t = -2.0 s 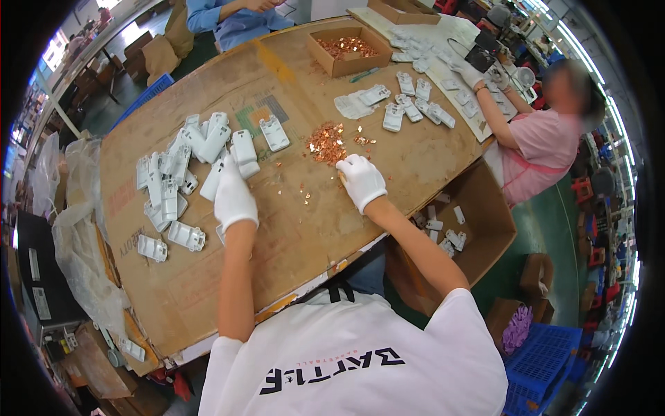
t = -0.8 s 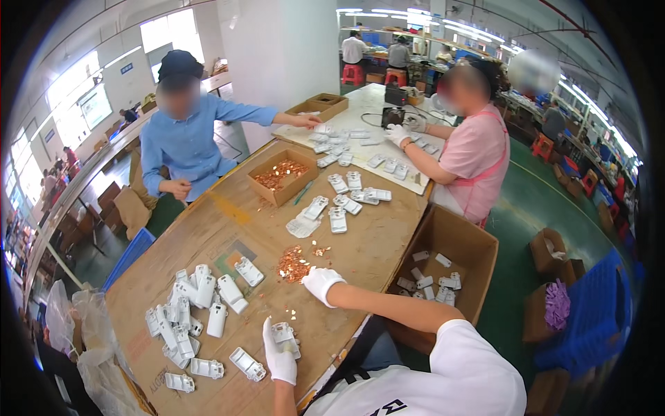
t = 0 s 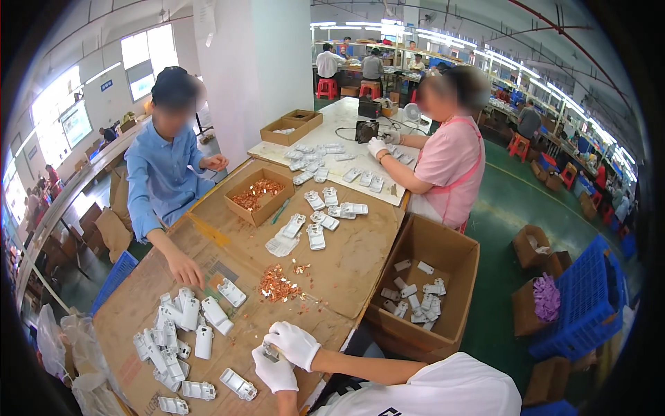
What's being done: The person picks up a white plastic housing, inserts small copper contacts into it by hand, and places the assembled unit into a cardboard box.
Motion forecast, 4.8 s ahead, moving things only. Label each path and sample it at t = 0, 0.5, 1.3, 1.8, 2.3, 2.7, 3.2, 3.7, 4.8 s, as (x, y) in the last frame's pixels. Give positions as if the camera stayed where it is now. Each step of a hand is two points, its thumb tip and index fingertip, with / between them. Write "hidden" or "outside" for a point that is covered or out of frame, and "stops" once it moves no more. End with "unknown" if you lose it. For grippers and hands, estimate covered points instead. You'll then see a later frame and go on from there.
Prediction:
white plastic housing: (271, 353) (280, 349) (280, 351) (265, 355) (265, 351) (263, 348) (269, 347) (277, 345) (303, 200)
left hand: (278, 348)/(270, 348) (281, 351)/(272, 349) (274, 348)/(274, 341) (268, 351)/(266, 346) (267, 349)/(269, 342) (264, 344)/(266, 338) (259, 342)/(269, 338) (268, 339)/(280, 336) (250, 382)/(231, 369)
right hand: (272, 347)/(269, 341) (274, 348)/(272, 341) (282, 348)/(280, 341) (278, 357)/(273, 344) (284, 369)/(275, 347) (282, 364)/(271, 345) (285, 363)/(272, 345) (284, 362)/(278, 347) (291, 335)/(272, 319)

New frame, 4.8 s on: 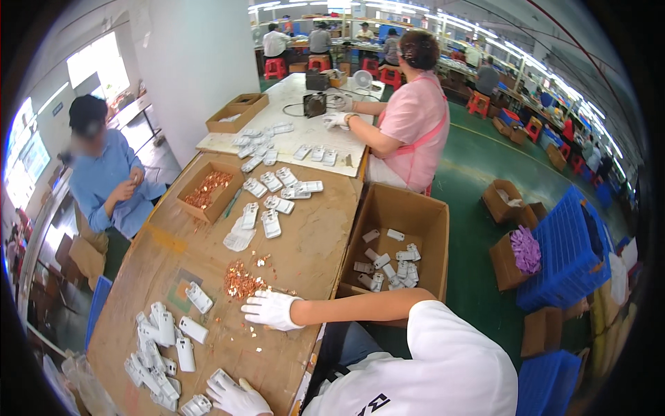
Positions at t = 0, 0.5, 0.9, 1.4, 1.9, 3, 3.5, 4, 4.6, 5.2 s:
white plastic housing: (221, 382) (230, 373) (243, 370) (251, 371) (253, 373) (234, 376) (237, 376) (241, 370) (243, 385) (225, 383)
left hand: (240, 385)/(218, 376) (244, 380)/(234, 371) (255, 379)/(254, 371) (266, 377)/(265, 374) (267, 377)/(268, 375) (245, 376)/(225, 366) (241, 378)/(226, 365) (251, 373)/(239, 380) (235, 367)/(238, 363) (233, 363)/(229, 364)
right hand: (268, 330)/(246, 316) (265, 314)/(257, 306) (265, 311)/(265, 311) (267, 317)/(268, 316) (270, 316)/(266, 315) (270, 306)/(262, 300) (272, 313)/(265, 315) (269, 314)/(266, 315) (247, 364)/(238, 365) (249, 355)/(232, 347)

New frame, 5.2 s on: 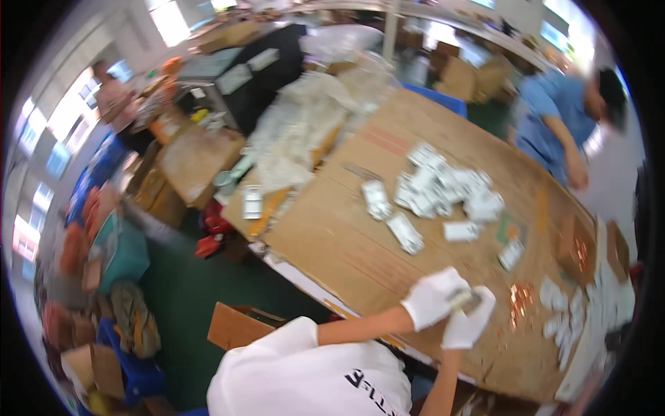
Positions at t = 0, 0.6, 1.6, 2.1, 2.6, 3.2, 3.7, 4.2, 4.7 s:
white plastic housing: (464, 300) (468, 308) (458, 314) (453, 298) (447, 305) (433, 300) (434, 299) (435, 300) (448, 304)
left hand: (465, 295)/(464, 291) (459, 308)/(475, 299) (452, 315)/(456, 306) (453, 296)/(456, 288) (447, 303)/(452, 295) (433, 300)/(442, 292) (430, 301)/(441, 293) (430, 301)/(441, 292) (449, 301)/(453, 293)
right hand: (459, 305)/(473, 291) (465, 302)/(467, 295) (457, 313)/(459, 306) (440, 320)/(460, 298) (435, 324)/(453, 305) (422, 322)/(442, 305) (424, 319)/(439, 305) (428, 315)/(439, 308) (437, 316)/(446, 304)

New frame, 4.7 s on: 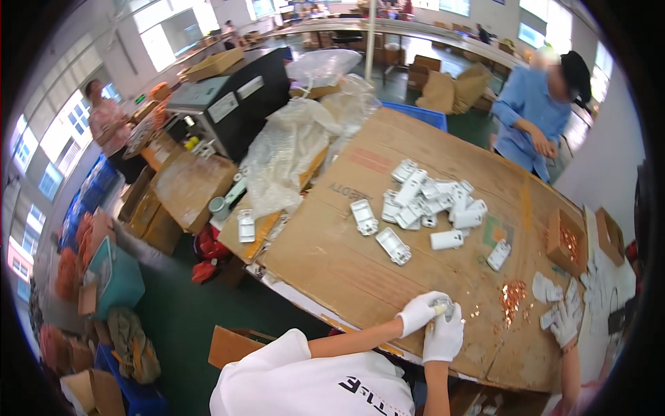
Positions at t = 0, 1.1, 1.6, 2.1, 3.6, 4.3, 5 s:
white plastic housing: (443, 309) (446, 306) (446, 305) (448, 308) (443, 307) (432, 303) (560, 284)
left hand: (444, 307)/(447, 299) (446, 302)/(449, 298) (447, 302)/(450, 297) (447, 304)/(451, 299) (441, 297)/(450, 296) (429, 295)/(437, 290) (394, 268)/(401, 244)
right hand: (433, 322)/(441, 310) (436, 323)/(445, 308) (438, 322)/(444, 306) (439, 325)/(446, 309) (431, 320)/(452, 305) (420, 317)/(434, 304) (555, 292)/(561, 285)

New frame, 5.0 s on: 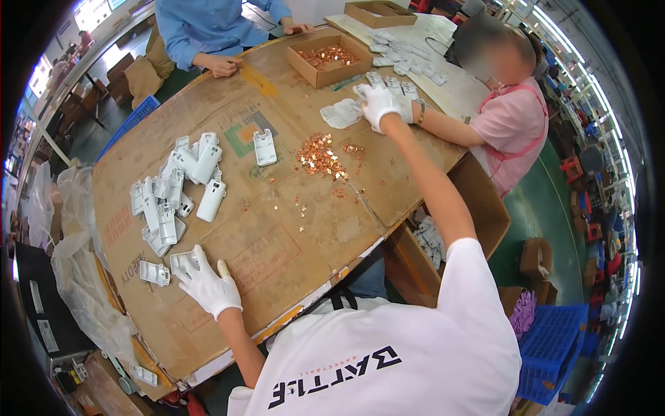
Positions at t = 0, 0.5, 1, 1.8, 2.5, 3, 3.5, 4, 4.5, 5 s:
white plastic housing: (185, 263) (225, 260) (248, 264) (242, 241) (237, 243) (252, 250) (262, 259) (255, 261) (276, 232) (391, 109)
left hand: (217, 265)/(196, 248) (246, 270)/(241, 265) (237, 263)/(239, 242) (250, 249)/(227, 223) (254, 242)/(236, 229) (260, 250)/(246, 235) (264, 248)/(260, 239) (256, 244)/(252, 240) (271, 235)/(254, 222) (220, 256)/(196, 240)
right hand: (365, 103)/(364, 92) (353, 150)/(350, 147) (356, 154)/(351, 154) (355, 153)/(353, 150) (253, 233)/(247, 227) (263, 241)/(259, 230) (276, 237)/(269, 233) (276, 244)/(260, 229) (298, 230)/(281, 205) (357, 139)/(355, 121)

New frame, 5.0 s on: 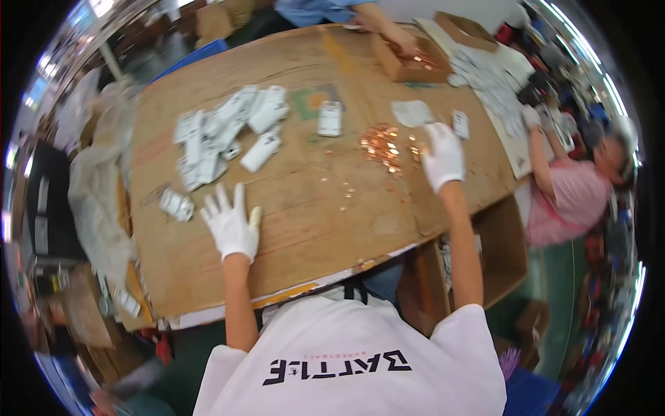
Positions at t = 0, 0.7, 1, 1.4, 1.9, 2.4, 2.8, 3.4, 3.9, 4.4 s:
white plastic housing: (261, 152) (275, 146) (266, 148) (270, 191) (277, 208) (291, 208) (303, 213) (308, 208) (314, 208) (309, 215)
left hand: (255, 210)/(237, 187) (280, 167)/(269, 145) (277, 162)/(266, 151) (278, 206)/(271, 192) (271, 211)/(258, 190) (294, 212)/(287, 195) (306, 216)/(295, 204) (314, 212)/(303, 208) (311, 212)/(303, 204) (304, 214)/(302, 202)
right hand: (424, 146)/(428, 128) (408, 184)/(403, 181) (406, 185)/(404, 184) (398, 189)/(396, 182) (341, 200)/(340, 195) (329, 205)/(328, 200) (329, 206)/(329, 204) (314, 209)/(312, 205) (316, 205)/(320, 192) (310, 210)/(308, 199)

